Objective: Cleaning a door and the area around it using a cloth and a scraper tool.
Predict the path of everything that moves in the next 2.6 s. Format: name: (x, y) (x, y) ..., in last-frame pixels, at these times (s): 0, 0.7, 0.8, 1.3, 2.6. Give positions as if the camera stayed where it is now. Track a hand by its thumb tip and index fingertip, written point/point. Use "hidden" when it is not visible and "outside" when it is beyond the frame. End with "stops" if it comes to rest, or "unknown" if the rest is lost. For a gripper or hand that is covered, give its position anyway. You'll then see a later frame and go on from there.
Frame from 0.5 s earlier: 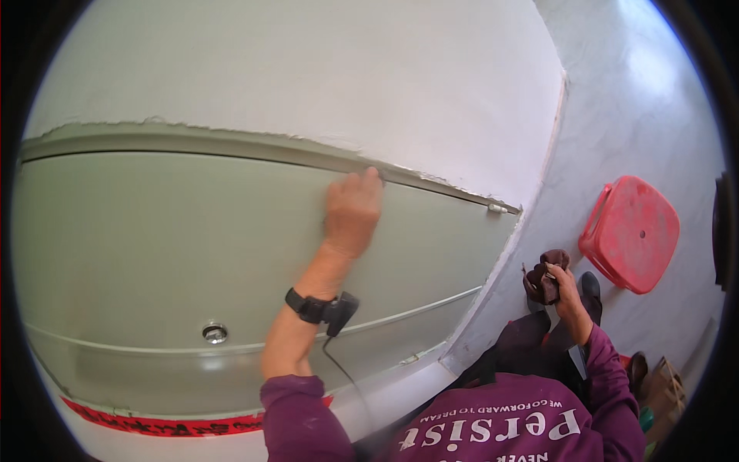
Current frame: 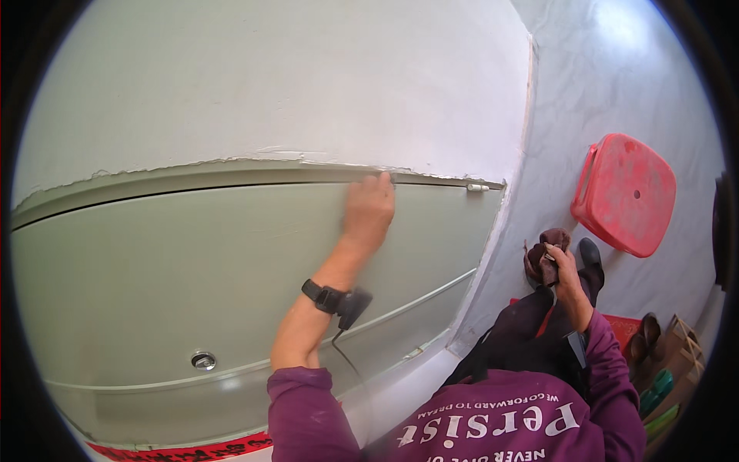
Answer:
small gray steel wool scrubber: (388, 177) (334, 171) (374, 175) (388, 177) (439, 186)
brown cloth: (545, 256) (557, 263) (553, 263) (568, 285) (538, 317)
left hand: (370, 201)/(376, 186) (331, 197)/(338, 177) (366, 198)/(373, 182) (381, 199)/(389, 184) (428, 202)/(438, 189)
right hand: (549, 248)/(547, 246) (558, 254)/(557, 253) (555, 255)/(554, 255) (572, 277)/(569, 274) (544, 313)/(541, 311)

